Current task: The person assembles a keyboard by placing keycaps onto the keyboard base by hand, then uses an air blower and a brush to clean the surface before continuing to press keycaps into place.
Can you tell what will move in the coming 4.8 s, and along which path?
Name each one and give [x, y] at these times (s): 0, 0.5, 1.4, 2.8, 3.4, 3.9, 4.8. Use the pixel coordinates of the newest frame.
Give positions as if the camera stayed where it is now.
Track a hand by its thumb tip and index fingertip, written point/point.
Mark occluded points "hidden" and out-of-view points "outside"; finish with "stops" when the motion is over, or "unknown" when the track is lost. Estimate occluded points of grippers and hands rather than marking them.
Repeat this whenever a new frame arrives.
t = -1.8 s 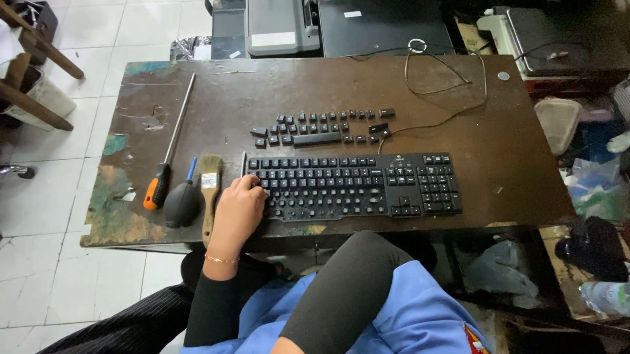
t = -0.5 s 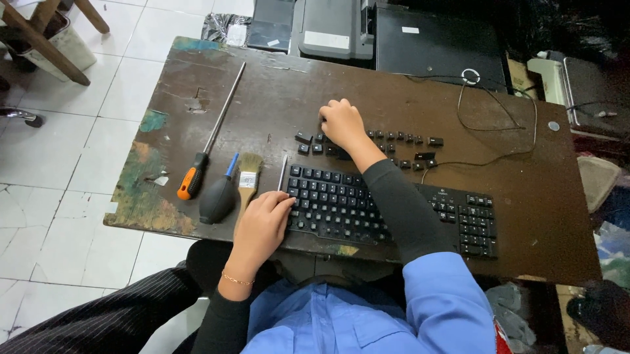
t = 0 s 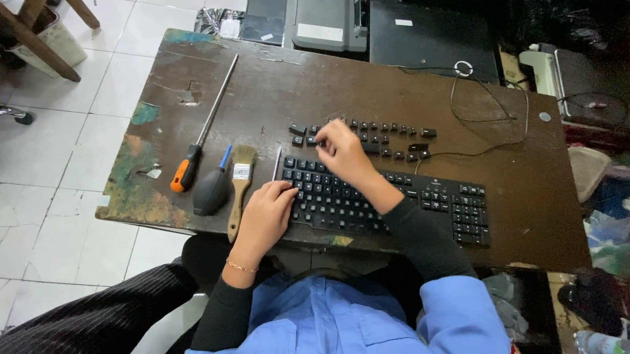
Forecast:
small black keycap: [322, 144] [305, 193] [310, 192] [301, 196] [301, 196] [301, 196] hidden
small black keycap: [330, 126] [330, 126] [330, 126] [330, 126] [327, 116] [319, 139] [318, 192]
left hand: [290, 200]/[296, 192] [292, 205]/[298, 196] [299, 215]/[307, 200] [297, 223]/[303, 207] [290, 223]/[298, 206] [293, 221]/[299, 205] [312, 220]/[317, 198]
right hand: [319, 149]/[317, 140] [315, 196]/[306, 192] [313, 200]/[312, 199] [341, 121]/[337, 119] [331, 118]/[331, 116] [321, 144]/[315, 137] [324, 197]/[319, 195]

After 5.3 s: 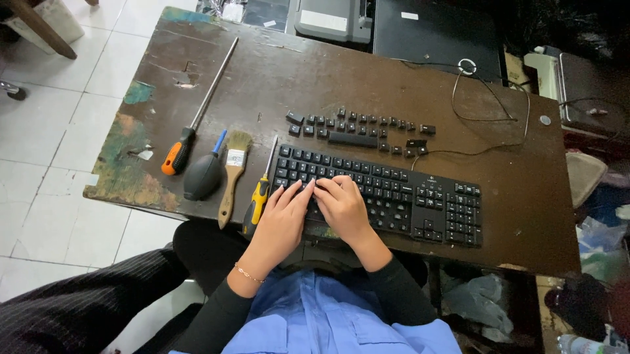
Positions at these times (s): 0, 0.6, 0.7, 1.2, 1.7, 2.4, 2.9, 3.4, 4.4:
small black keycap: [342, 113] [342, 113] [342, 113] [342, 113] [339, 115] [329, 119] [323, 193] [321, 192] [320, 189]
left hand: [301, 211]/[313, 187] [302, 209]/[312, 188] [301, 208]/[312, 186] [302, 212]/[312, 190] [302, 217]/[311, 204] [304, 216]/[313, 199] [308, 217]/[319, 201] [311, 215]/[321, 204] [312, 214]/[317, 206]
right hand: [318, 191]/[315, 189] [316, 193]/[312, 191] [316, 193]/[313, 191] [314, 193]/[312, 193] [347, 119]/[342, 113] [333, 122]/[326, 117] [328, 196]/[323, 192] stops

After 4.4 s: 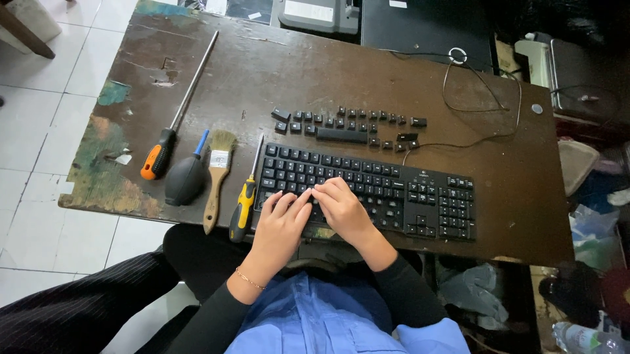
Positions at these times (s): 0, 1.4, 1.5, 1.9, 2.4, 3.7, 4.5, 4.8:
small black keycap: [342, 110] [342, 110] [342, 110] [342, 110] [342, 110] [373, 103] [330, 203] [330, 204]
left hand: [305, 217]/[310, 207] [309, 219]/[316, 208] [308, 219]/[317, 206] [304, 221]/[317, 204] [300, 221]/[312, 202] [300, 219]/[312, 201] [309, 224]/[330, 208] [309, 224]/[330, 206]
right hand: [318, 194]/[311, 192] [320, 200]/[314, 199] [322, 200]/[315, 199] [356, 146]/[350, 146] [351, 117]/[346, 112] [369, 114]/[370, 102] [336, 205]/[331, 202] [337, 206]/[332, 204]

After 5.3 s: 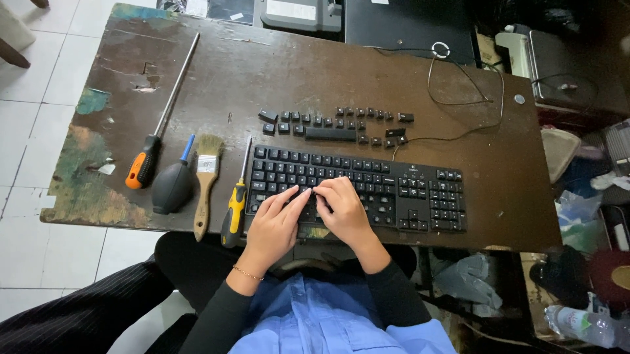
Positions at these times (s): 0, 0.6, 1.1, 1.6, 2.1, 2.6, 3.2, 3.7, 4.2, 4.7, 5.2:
small black keycap: [340, 111] [340, 111] [340, 111] [340, 111] [340, 111] [340, 111] [340, 111] [332, 101] [329, 162] [324, 197] [322, 194]
right hand: [321, 194]/[313, 190] [317, 195]/[314, 195] [317, 195]/[312, 195] [324, 194]/[312, 195] [326, 196]/[311, 195] [359, 130]/[353, 129] [346, 114]/[338, 104] [338, 110]/[334, 103] [333, 167]/[327, 157] [326, 199]/[326, 198] [332, 201]/[324, 199]

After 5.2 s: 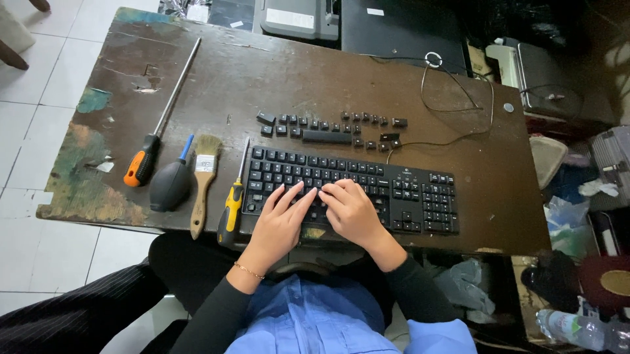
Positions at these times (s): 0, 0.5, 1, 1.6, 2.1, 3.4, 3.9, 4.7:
small black keycap: [345, 115] [345, 115] [346, 113] [337, 126] [333, 192] [332, 193] [331, 194] [329, 189]
left hand: [297, 212]/[317, 191] [301, 211]/[319, 191] [296, 208]/[310, 188] [297, 207]/[311, 187] [301, 209]/[316, 189] [317, 213]/[331, 196] [318, 214]/[330, 198] [320, 206]/[323, 184]
right hand: [328, 200]/[321, 197] [334, 188]/[323, 191] [350, 119]/[346, 110] [339, 133]/[333, 123] [335, 198]/[331, 197] [342, 199]/[332, 199] [338, 199]/[332, 201] [381, 131]/[371, 128]

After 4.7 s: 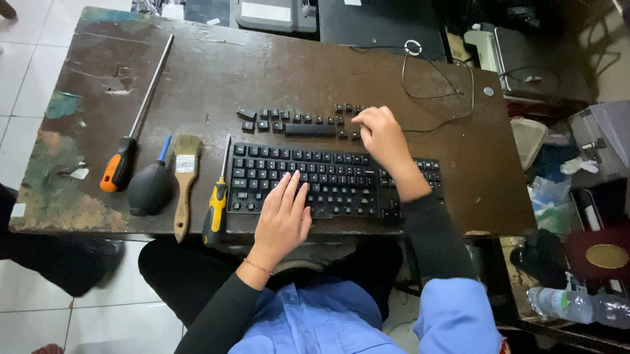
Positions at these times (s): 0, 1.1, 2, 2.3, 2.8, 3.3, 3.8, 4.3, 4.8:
small black keycap: [340, 108] [329, 179] [329, 187] [327, 192] [322, 187] [322, 187] [322, 187] hidden hidden
small black keycap: [348, 107] [348, 107] [348, 107] [348, 107] [349, 107] [346, 103] [338, 190] stops
left hand: [307, 206]/[308, 184] [306, 206]/[308, 185] [307, 208]/[312, 189] [310, 207]/[326, 191] [309, 205]/[318, 189] [308, 205]/[316, 188] [310, 207]/[318, 191] [321, 211]/[336, 191] [321, 211]/[332, 190]
right hand: [364, 127]/[354, 125] [331, 183]/[325, 176] [332, 193]/[326, 191] [335, 196]/[326, 196] [357, 116]/[352, 109] [347, 111]/[344, 106] [340, 194]/[336, 191] [340, 192]/[336, 192] [344, 198]/[334, 196]

